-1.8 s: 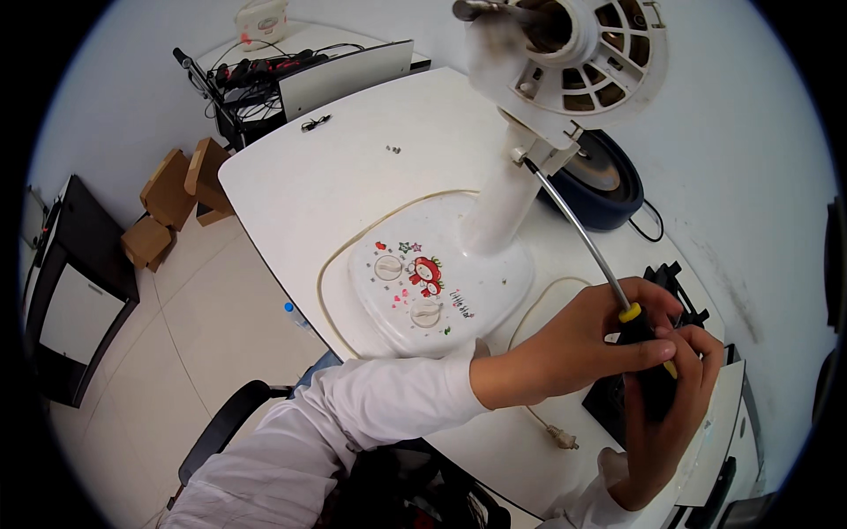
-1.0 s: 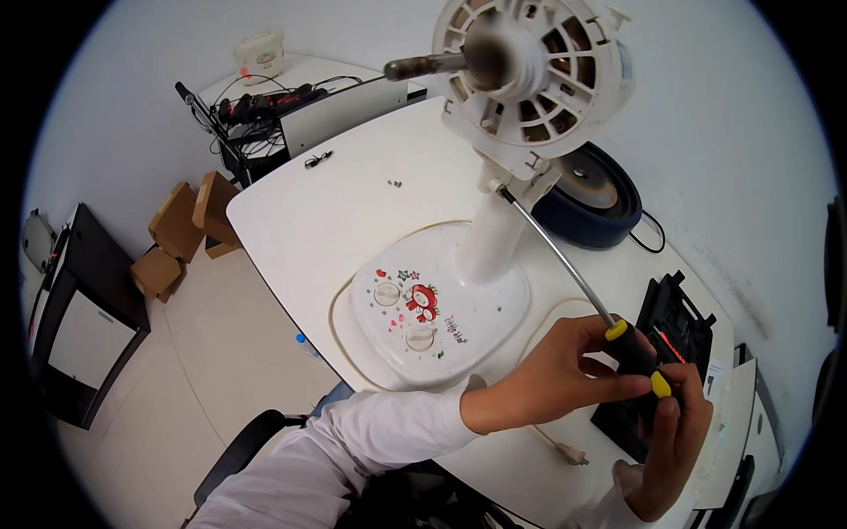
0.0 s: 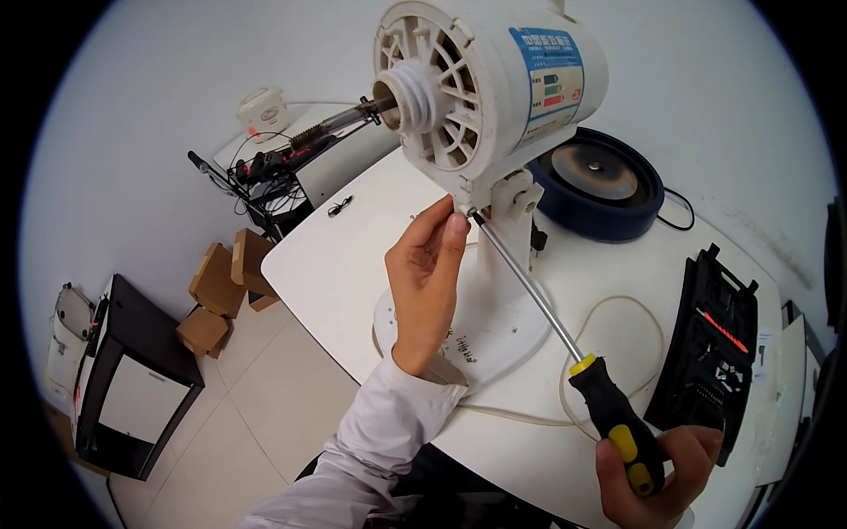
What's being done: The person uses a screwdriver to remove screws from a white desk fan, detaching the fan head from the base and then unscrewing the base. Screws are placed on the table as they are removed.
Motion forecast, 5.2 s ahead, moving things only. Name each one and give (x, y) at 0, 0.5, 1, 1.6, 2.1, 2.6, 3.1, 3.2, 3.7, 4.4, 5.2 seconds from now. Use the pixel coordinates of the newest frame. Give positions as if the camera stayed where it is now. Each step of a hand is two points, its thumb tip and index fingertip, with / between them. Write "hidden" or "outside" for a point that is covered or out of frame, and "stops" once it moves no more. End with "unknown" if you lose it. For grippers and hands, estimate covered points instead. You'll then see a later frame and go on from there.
black and yellow screwdriver: (581, 362) (571, 366) (571, 359) (586, 353) (601, 344) (603, 344) (608, 337) (608, 341) (608, 346) (624, 344) (599, 362)
small metal screw: (471, 213) (468, 213) (458, 220) (467, 216) (470, 215) (470, 216) (469, 214) (471, 215) (474, 215) (471, 225) (391, 253)
left hand: (460, 218)/(455, 194) (458, 217)/(453, 197) (454, 221)/(449, 200) (460, 217)/(458, 198) (461, 217)/(457, 199) (460, 217)/(458, 198) (460, 219)/(458, 198) (462, 218)/(459, 198) (463, 219)/(461, 199) (459, 218)/(459, 201) (371, 253)/(392, 253)
right hand: (603, 442)/(628, 436) (594, 449)/(614, 398) (594, 429)/(598, 398) (621, 411)/(617, 380) (632, 404)/(634, 364) (645, 403)/(647, 356) (640, 402)/(663, 351) (644, 413)/(664, 358) (643, 406)/(649, 359) (657, 411)/(663, 372) (644, 422)/(639, 383)

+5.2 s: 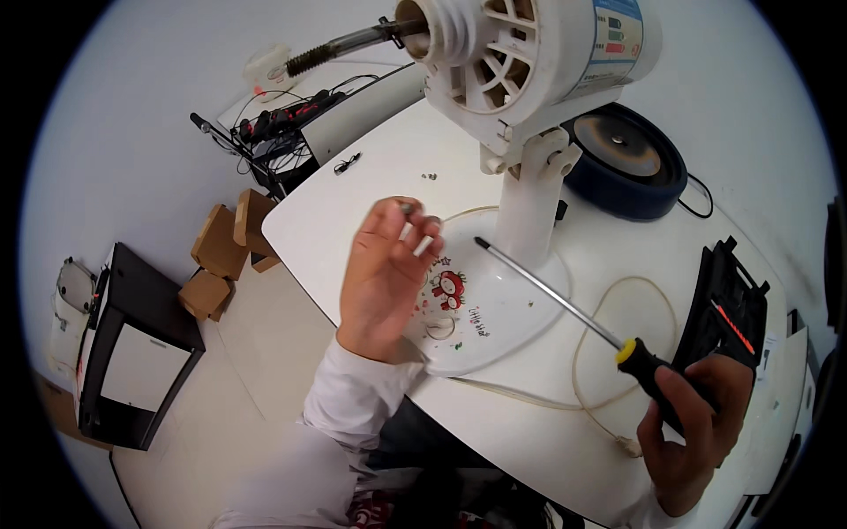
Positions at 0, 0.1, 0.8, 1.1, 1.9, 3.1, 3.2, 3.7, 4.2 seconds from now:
white desk fan: (524, 231) (524, 231) (524, 231) (524, 231) (525, 256) (530, 279) (533, 273) (566, 250) (469, 387)
black and yellow screwdriver: (625, 349) (628, 345) (646, 323) (646, 332) (636, 355) hidden hidden (696, 144) (607, 242)
small metal screw: (408, 209) (397, 205) (429, 178) stops
left hand: (385, 208)/(409, 210) (376, 206)/(398, 206) (424, 183)/(424, 178) (424, 188)/(426, 180) (431, 282)/(437, 239) (453, 366)/(453, 303) (454, 376)/(451, 308) (424, 391)/(425, 356) (386, 476)/outside
right hand: (661, 418)/(667, 378) (664, 414)/(670, 372) (683, 389)/(686, 343) (685, 395)/(685, 350) (678, 403)/(673, 365) (547, 241)/(599, 203) (546, 231)/(586, 212) (649, 210)/(671, 177) (619, 334)/(601, 278)

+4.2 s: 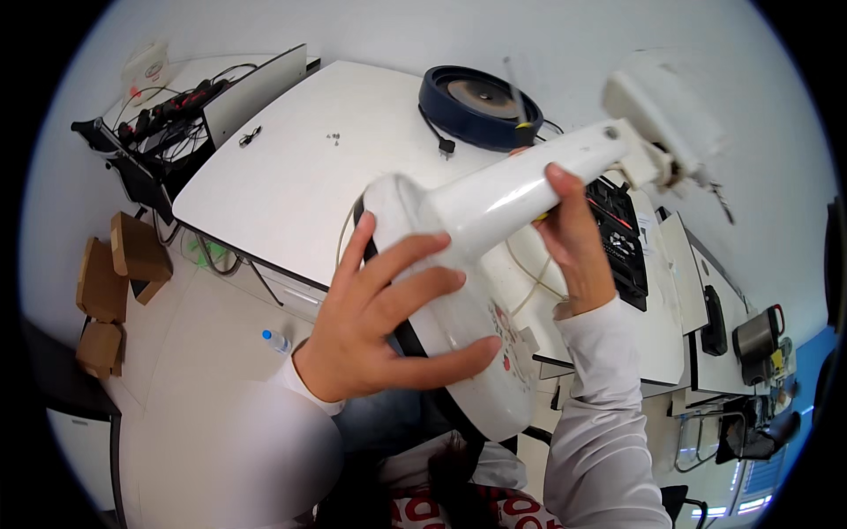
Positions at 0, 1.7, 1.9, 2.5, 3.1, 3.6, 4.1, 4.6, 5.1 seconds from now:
white desk fan: (476, 222) (532, 269) (556, 274) (560, 264) (562, 253) (568, 261) stops
black and yellow screwdriver: (524, 126) (589, 352) (606, 354) (614, 444) (562, 406) (560, 403) (579, 411) (597, 406) (598, 410)
left hand: (443, 339)/(497, 350) (548, 319)/(599, 259) (575, 313)/(620, 254) (503, 271)/(463, 225) (505, 277)/(489, 249) (507, 287)/(484, 255) (508, 294)/(488, 264) stops
right hand: (550, 164)/(519, 154) (575, 350)/(565, 339) (597, 395)/(597, 364) (598, 477)/(627, 450) (557, 438)/(574, 421) (554, 435)/(569, 416) (569, 442)/(589, 428) (590, 435)/(611, 421) (591, 439)/(610, 428)

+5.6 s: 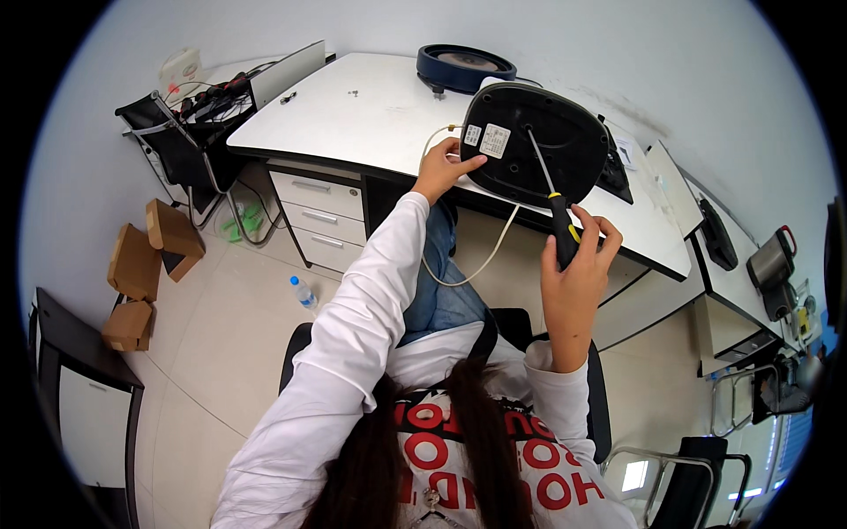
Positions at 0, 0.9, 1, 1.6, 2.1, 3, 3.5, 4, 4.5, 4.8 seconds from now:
white desk fan: (535, 140) (532, 141) (532, 141) (559, 150) (557, 150) (556, 148) (554, 149) (548, 141) stops
black and yellow screwdriver: (555, 196) (538, 173) (539, 173) (593, 190) (584, 189) (588, 181) (590, 186) (592, 193) (570, 199) (566, 200)
left hand: (483, 160)/(468, 151) (478, 161)/(467, 150) (479, 162)/(468, 150) (513, 167)/(494, 156) (519, 168)/(497, 147) (514, 171)/(494, 147) (523, 176)/(498, 156) (511, 183)/(494, 164) (513, 178)/(499, 187) (583, 197)/(584, 215)
right hand: (559, 239)/(577, 209) (525, 218)/(542, 199) (524, 217)/(541, 198) (597, 226)/(616, 208) (600, 249)/(596, 211) (590, 213)/(607, 187) (603, 231)/(612, 208) (606, 251)/(608, 217) (567, 268)/(569, 249) (556, 271)/(563, 254)

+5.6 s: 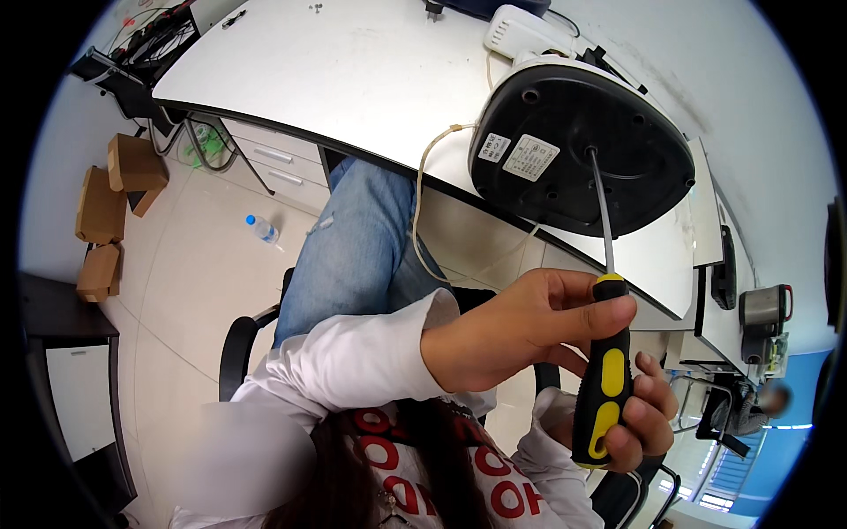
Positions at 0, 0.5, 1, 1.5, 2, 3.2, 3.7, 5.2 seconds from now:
black and yellow screwdriver: (610, 279) (618, 283) (621, 283) (617, 283) (616, 284) (620, 286) (616, 293) (621, 295)
left hand: (627, 304)/(625, 320) (619, 300)/(631, 300) (620, 301)/(628, 295) (620, 297)/(631, 286) (626, 299)/(639, 299) (605, 299)/(640, 299) (616, 317)/(632, 302) (607, 289)/(631, 292)
right hand: (541, 402)/(596, 434) (557, 413)/(597, 438) (561, 414)/(631, 436) (538, 411)/(588, 437) (542, 420)/(570, 450) (562, 411)/(550, 461) (572, 409)/(646, 460) (586, 403)/(613, 472)

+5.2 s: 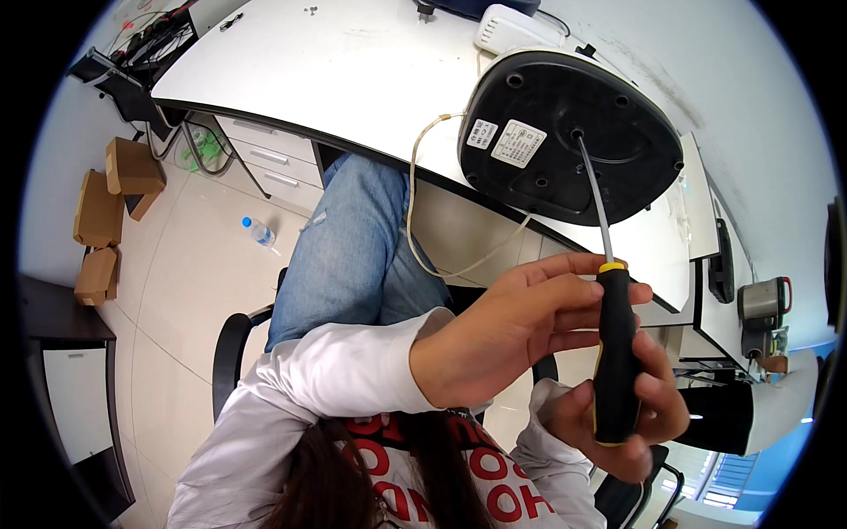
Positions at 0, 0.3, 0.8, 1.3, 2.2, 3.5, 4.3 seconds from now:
black and yellow screwdriver: (611, 267) (602, 270) (602, 267) (583, 273) (571, 260) (571, 272) (580, 302)
left hand: (597, 262)/(623, 268) (599, 266)/(617, 270) (593, 241)/(622, 263) (601, 246)/(605, 251) (576, 226)/(579, 228) (573, 233)/(594, 238) (575, 244)/(592, 254)
right hand: (583, 383)/(617, 452) (556, 379)/(600, 466) (561, 357)/(616, 363) (554, 332)/(606, 317) (530, 336)/(573, 307) (546, 372)/(558, 346) (540, 401)/(550, 395)

